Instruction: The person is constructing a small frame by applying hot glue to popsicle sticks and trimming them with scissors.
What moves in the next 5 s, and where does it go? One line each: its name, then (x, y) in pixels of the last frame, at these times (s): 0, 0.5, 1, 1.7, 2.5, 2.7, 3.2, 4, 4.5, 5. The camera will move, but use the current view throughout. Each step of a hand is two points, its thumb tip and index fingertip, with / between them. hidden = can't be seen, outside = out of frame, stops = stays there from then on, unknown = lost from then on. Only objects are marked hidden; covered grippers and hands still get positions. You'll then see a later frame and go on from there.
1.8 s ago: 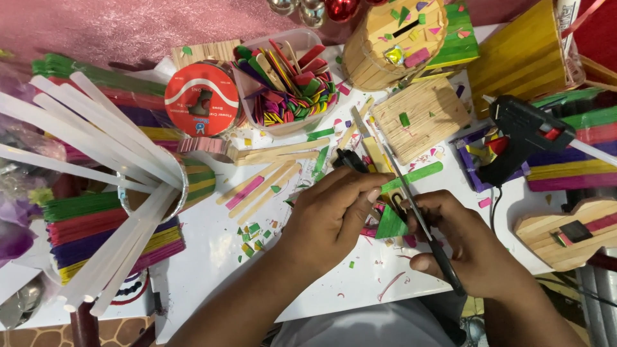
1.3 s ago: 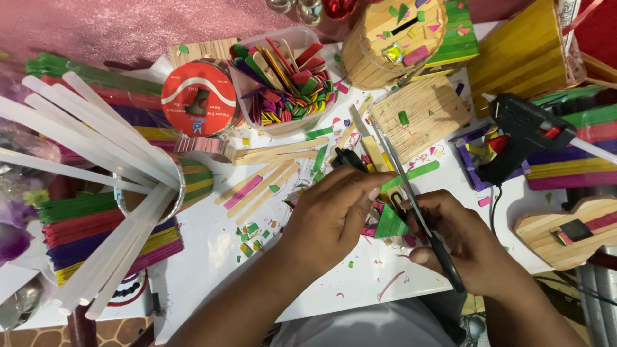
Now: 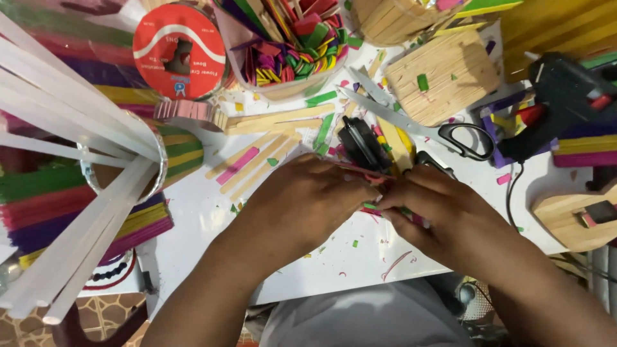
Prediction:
pink and green popsicle stick frame: (371, 191) (350, 189) (348, 179) (350, 182) (351, 181) (352, 181) (353, 181) (350, 181) (352, 187) (359, 184)
green popsicle stick: (371, 206) (348, 204) (346, 198) (352, 202) (350, 202) (350, 202) (351, 203) (345, 201) (354, 205) (393, 147)
left hand: (356, 198)/(370, 198) (316, 227)/(346, 179) (307, 190)/(319, 183) (312, 187)/(305, 198) (317, 189)/(307, 197) (319, 189)/(307, 198) (321, 193)/(310, 198) (314, 192)/(308, 195) (333, 206)/(335, 195) (323, 193)/(320, 191)
right hand: (383, 217)/(377, 205) (376, 214)/(369, 206) (372, 206)/(373, 199) (405, 211)/(390, 195) (377, 215)/(375, 205) (376, 216)/(377, 204) (375, 217)/(376, 205) (367, 210)/(364, 205) (386, 216)/(373, 207) (425, 161)/(418, 147)

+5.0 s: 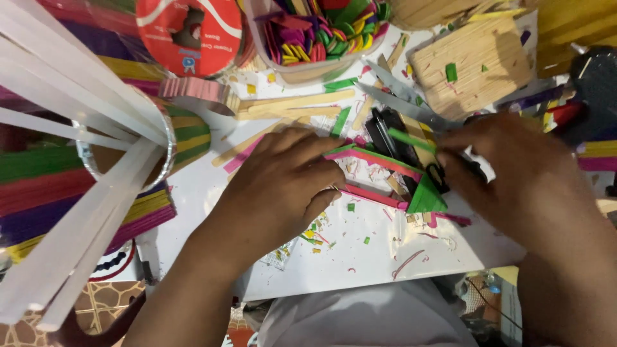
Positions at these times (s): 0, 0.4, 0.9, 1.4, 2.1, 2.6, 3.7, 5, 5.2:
black-handled scissors: (424, 116) (424, 116) (424, 116) (424, 116) (424, 116) (424, 116) (539, 157) (499, 172) (489, 167)
pink and green popsicle stick frame: (378, 179) (377, 179) (376, 178) (375, 179) (414, 194) stops
green popsicle stick: (413, 141) (427, 128) stops
second green popsicle stick: hidden hidden (340, 11) (361, 94) (385, 187) (365, 144) (357, 147) (464, 131) (491, 126)
left hand: (340, 187)/(337, 185) (343, 192)/(338, 178) (342, 192)/(340, 174) (339, 190)/(338, 176) (380, 204)/(387, 185) (344, 156)/(349, 138) (336, 162)/(337, 155) (447, 148)/(439, 144) (453, 138)/(472, 125)
right hand: (448, 158)/(440, 143) (433, 19)/(402, 7) outside outside/(388, 5) (476, 181)/(468, 177) (455, 184)/(461, 146) (597, 194)/(578, 174) (467, 236)/(483, 160) (458, 221)/(485, 143)

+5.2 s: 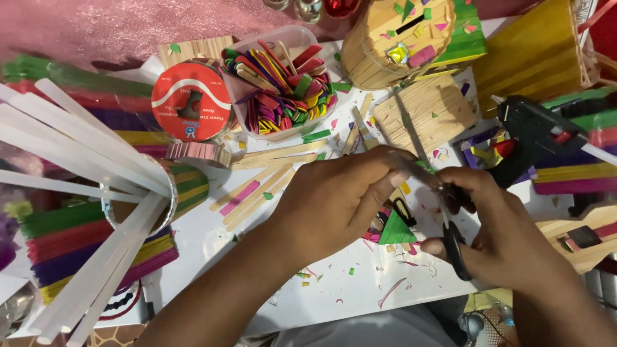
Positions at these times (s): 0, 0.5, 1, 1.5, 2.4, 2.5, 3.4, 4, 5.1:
black-handled scissors: (440, 198) (428, 187) (423, 188) (431, 185) (424, 185) (431, 188) (425, 164) stops
pink and green popsicle stick frame: (381, 227) (381, 227) (381, 227) (381, 227) (381, 227) (381, 227) (357, 216) (346, 211) (343, 214)
second green popsicle stick: (420, 167) (415, 163) (406, 167) (407, 167) (405, 171) (407, 168) (352, 237) (341, 231) (336, 232)
left hand: (391, 177)/(408, 166) (386, 175)/(387, 177) (397, 172)/(397, 173) (399, 175)/(394, 183) (400, 177)/(391, 186) (401, 176)/(402, 177) (336, 241)/(334, 239) (325, 234)/(320, 233) (311, 215)/(299, 232)
right hand: (427, 247)/(441, 177) (416, 239)/(423, 176) (418, 236)/(418, 182) (427, 237)/(431, 180) (427, 236)/(430, 187) (422, 239)/(429, 189) (436, 221)/(432, 201) (365, 241)/(361, 232) (359, 241)/(362, 239)

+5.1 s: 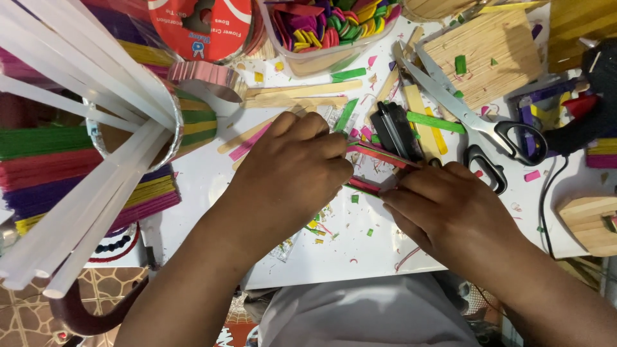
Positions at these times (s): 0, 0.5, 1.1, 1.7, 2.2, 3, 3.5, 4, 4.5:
pink and green popsicle stick frame: (369, 171) (382, 176) (383, 174) (392, 179) (389, 182) (412, 188) (403, 183) (377, 164) (396, 167)
second green popsicle stick: (362, 190) (385, 196) (384, 192) (400, 189) (397, 194) (416, 199) (412, 192) (386, 172) (405, 182)
left hand: (335, 168)/(321, 187) (351, 197)/(344, 191) (350, 195)/(344, 190) (355, 194)/(345, 191) (350, 198)/(344, 196) (414, 206)/(406, 199) (406, 201)/(395, 196) (381, 184)/(368, 183) (399, 191)/(383, 192)
right hand: (386, 202)/(390, 200) (436, 211)/(418, 195) (442, 205)/(420, 191) (450, 211)/(443, 184) (446, 212)/(435, 188) (433, 213)/(426, 185) (474, 178)/(465, 168) (404, 184)/(422, 175) (486, 160)/(494, 158)

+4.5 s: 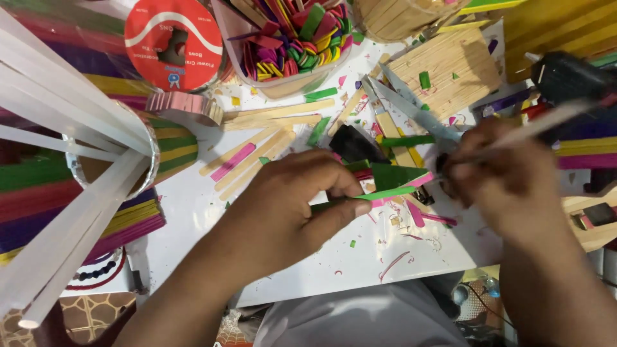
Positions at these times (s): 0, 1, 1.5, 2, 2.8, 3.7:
pink and green popsicle stick frame: (366, 181) (375, 154) (384, 154) (386, 158) stops
second green popsicle stick: (371, 196) (430, 193) (399, 178) (394, 177) (415, 192) (407, 195)
clear pen with black grip: (516, 135) (557, 271) (508, 242) (490, 238) (484, 265) (483, 265)
left hand: (366, 205)/(352, 206) (420, 201)/(401, 193) (391, 189)/(383, 186) (390, 188)/(380, 188) (396, 182)/(385, 199) (398, 199)/(390, 202)
right hand: (454, 169)/(461, 167) (503, 267)/(483, 245) (444, 222)/(449, 205) (439, 218)/(446, 203) (440, 241)/(456, 226) (436, 248)/(451, 226)

